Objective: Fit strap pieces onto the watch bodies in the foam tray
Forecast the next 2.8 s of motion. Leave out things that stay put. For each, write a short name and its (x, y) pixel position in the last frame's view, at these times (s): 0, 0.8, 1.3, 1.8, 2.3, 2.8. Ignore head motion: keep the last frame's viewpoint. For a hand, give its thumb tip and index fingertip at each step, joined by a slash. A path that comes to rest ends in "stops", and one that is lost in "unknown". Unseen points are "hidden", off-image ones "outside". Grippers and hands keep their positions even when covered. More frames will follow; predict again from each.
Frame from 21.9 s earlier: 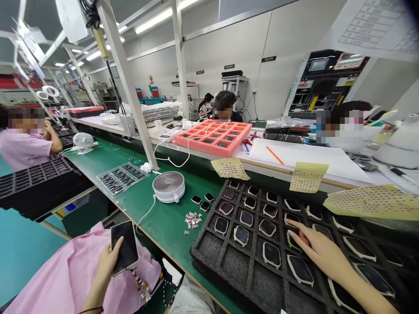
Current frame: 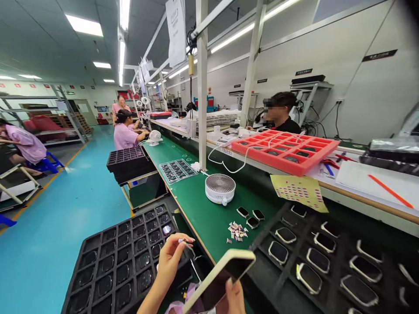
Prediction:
white smartphone with beaded strap: (219, 281) outside outside outside (314, 313) (306, 304)
white charging cable: (188, 245) (249, 293) (248, 303) outside outside outside
left hand: (185, 242)/(189, 244) (250, 297)/(254, 289) (251, 309)/(253, 301) outside outside outside
right hand: (220, 275)/(214, 279) outside outside (327, 278)/(319, 309) (298, 268)/(292, 284) (304, 268)/(288, 280)

